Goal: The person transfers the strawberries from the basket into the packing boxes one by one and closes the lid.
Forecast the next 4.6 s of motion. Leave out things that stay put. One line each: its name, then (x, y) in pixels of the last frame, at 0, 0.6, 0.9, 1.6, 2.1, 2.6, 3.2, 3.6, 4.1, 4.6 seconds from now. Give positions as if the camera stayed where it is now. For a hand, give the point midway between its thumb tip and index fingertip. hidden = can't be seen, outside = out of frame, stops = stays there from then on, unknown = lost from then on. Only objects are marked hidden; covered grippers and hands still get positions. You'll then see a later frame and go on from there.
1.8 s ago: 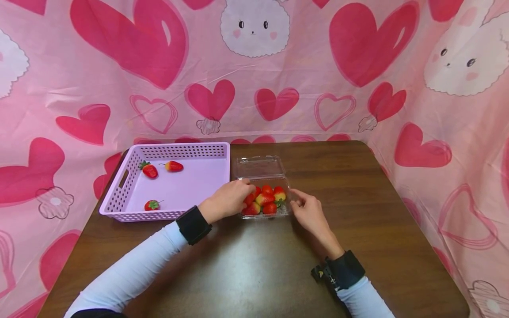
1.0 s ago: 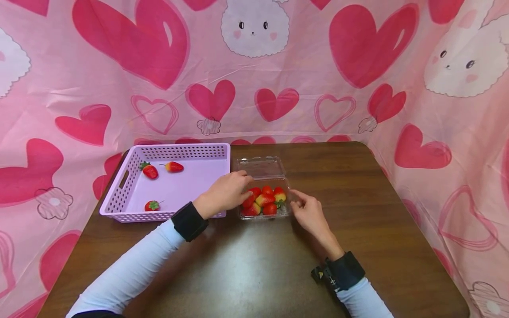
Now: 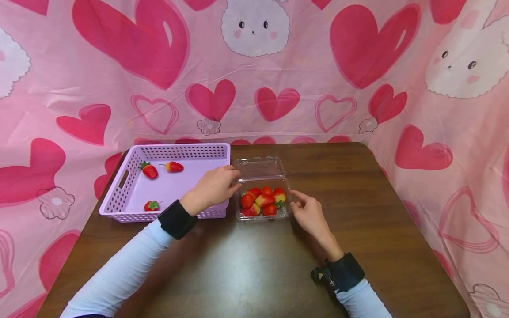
red strawberry with green leaves: (152, 206) (152, 206) (152, 206) (152, 206) (152, 206) (155, 204) (159, 202) (160, 201) stops
left hand: (240, 185) (223, 182) (208, 184) (181, 191) (158, 199) (154, 204) (158, 204) stops

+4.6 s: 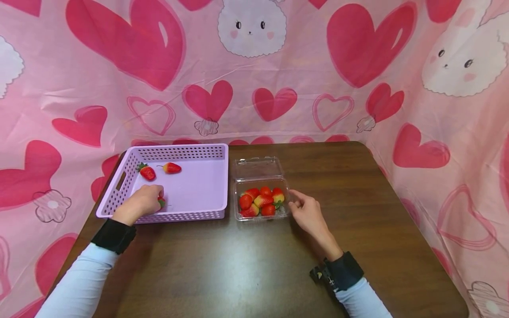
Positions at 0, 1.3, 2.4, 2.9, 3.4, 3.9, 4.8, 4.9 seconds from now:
red strawberry with green leaves: (160, 201) (168, 191) (182, 188) (190, 187) (198, 187) (206, 188) (221, 191) (223, 190)
left hand: (158, 206) (168, 195) (184, 189) (191, 189) (199, 190) (207, 189) (222, 193) (225, 194)

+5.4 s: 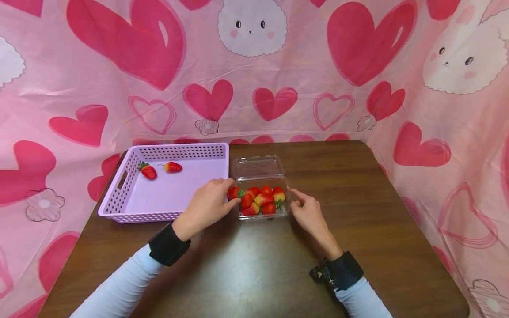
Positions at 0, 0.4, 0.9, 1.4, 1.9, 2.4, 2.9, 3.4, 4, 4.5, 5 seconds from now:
red strawberry with green leaves: (235, 193) (243, 198) (253, 206) (258, 208) stops
left hand: (236, 197) (244, 202) (255, 210) (260, 211) (262, 212) (261, 213) (260, 213) (252, 202) (247, 195) (238, 187) (229, 179)

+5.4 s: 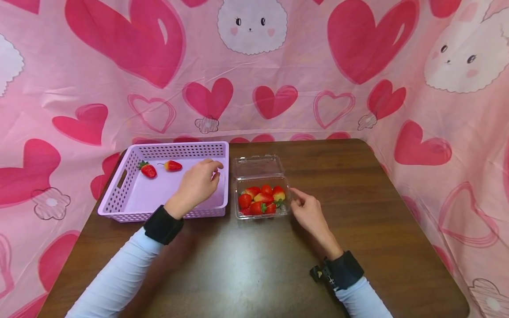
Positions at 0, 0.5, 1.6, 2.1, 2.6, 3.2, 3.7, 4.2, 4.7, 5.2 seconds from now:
left hand: (220, 171) (211, 163) (185, 150) (178, 151) (176, 158) (175, 163) (173, 167) (173, 170) (175, 169) (180, 165)

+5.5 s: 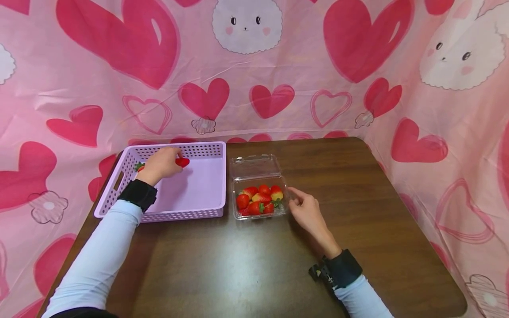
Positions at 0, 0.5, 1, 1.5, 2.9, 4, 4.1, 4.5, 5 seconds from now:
red strawberry with yellow top: (181, 162) (188, 159) (201, 157) (213, 161) (235, 177) (247, 183) (248, 183) (253, 185) (257, 187)
left hand: (180, 164) (187, 161) (200, 159) (212, 163) (236, 179) (248, 186) (249, 187) (254, 189) (258, 190)

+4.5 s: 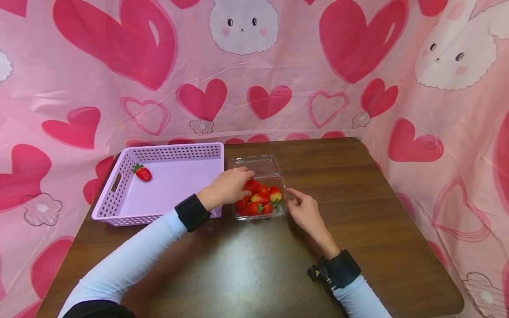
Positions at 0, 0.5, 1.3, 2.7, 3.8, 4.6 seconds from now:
left hand: (252, 189) (256, 190) (258, 192) (254, 180) (216, 156) (186, 160)

